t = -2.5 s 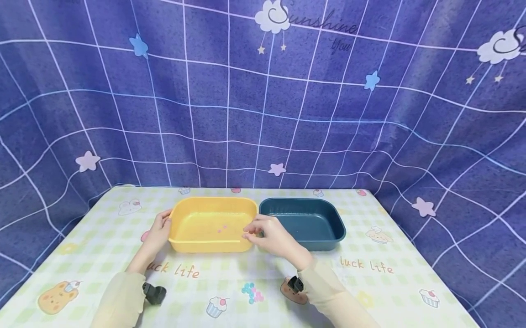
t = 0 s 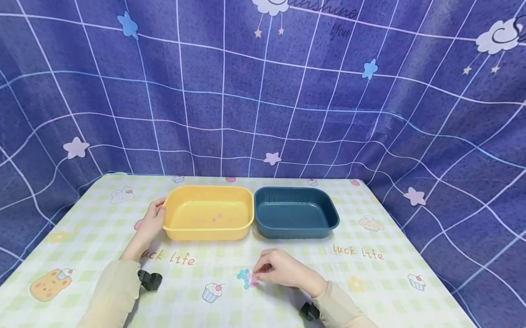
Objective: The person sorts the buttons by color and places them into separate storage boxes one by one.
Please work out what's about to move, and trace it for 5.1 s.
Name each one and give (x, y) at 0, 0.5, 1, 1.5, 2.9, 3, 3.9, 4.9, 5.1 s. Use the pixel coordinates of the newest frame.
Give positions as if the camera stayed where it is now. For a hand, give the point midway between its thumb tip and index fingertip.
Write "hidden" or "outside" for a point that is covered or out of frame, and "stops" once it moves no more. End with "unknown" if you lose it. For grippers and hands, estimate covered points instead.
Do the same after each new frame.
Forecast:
small pink button: (256, 283) (256, 283) (256, 286) (256, 285) (255, 284) (255, 283) (264, 263) (259, 233) (258, 229)
right hand: (249, 276) (251, 281) (252, 283) (251, 284) (251, 282) (250, 281) (259, 263) (254, 234) (252, 229)

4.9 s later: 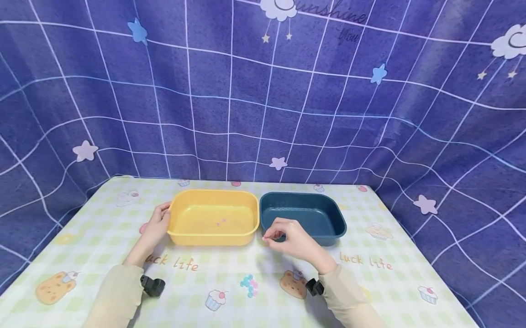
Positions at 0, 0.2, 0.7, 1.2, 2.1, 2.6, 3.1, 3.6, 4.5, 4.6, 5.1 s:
small pink button: (265, 240) (263, 235) (262, 223) (255, 216) (242, 211) (237, 209) (234, 209) (231, 211) (225, 215) (225, 216) (224, 220)
right hand: (259, 240) (257, 235) (256, 224) (248, 217) (236, 212) (231, 210) (228, 211) (225, 212) (220, 217) stops

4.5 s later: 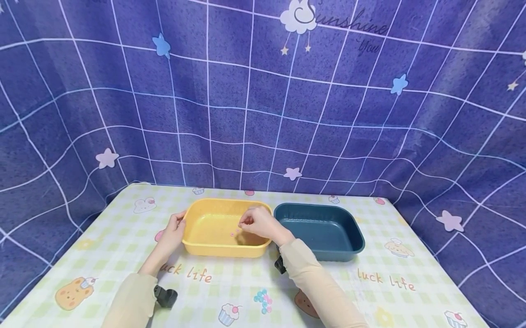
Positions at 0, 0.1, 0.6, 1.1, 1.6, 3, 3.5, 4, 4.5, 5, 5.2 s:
small pink button: (240, 225) (240, 226) (239, 230) (239, 236) stops
right hand: (234, 226) (234, 227) (233, 228) (233, 227) (239, 227) (259, 253) (263, 266) (264, 275) (263, 285) (265, 294) (266, 296)

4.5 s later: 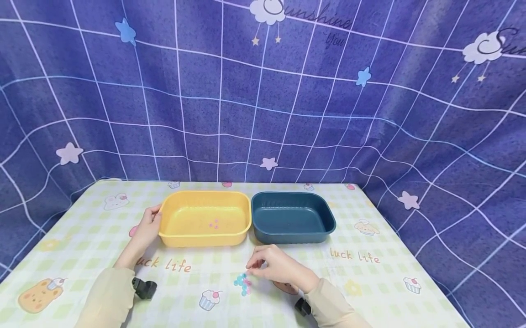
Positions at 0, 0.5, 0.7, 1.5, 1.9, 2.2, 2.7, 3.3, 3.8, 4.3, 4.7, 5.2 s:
small pink button: (247, 283) (247, 283) (247, 283) (249, 283) (248, 283) (247, 283) (247, 282) (247, 281) (248, 277) (249, 271) (253, 266) (261, 254)
right hand: (242, 271) (244, 279) (245, 281) (245, 281) (243, 281) (242, 281) (242, 280) (242, 282) (243, 276) (244, 271) (247, 266) (255, 254)

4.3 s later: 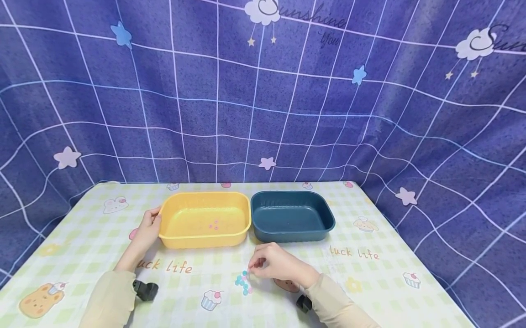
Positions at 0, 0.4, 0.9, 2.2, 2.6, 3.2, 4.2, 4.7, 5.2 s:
small pink button: (250, 271) (253, 265) (261, 253) (247, 227) (244, 220) (236, 216) (227, 212) stops
right hand: (245, 270) (247, 266) (255, 254) (240, 229) (237, 222) (230, 218) (220, 213) stops

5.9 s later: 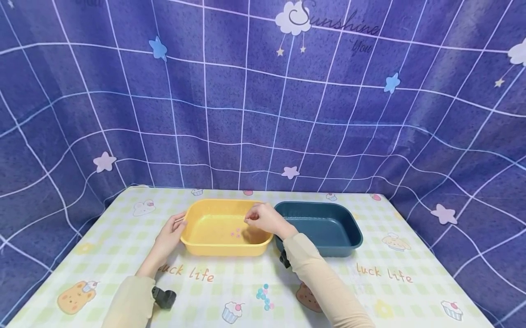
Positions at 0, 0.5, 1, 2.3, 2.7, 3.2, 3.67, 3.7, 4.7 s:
small pink button: (246, 220) (245, 222) (245, 223) (247, 233) stops
right hand: (240, 221) (239, 222) (240, 222) (252, 235) (256, 243) (258, 256) (257, 268) (257, 269) (262, 291)

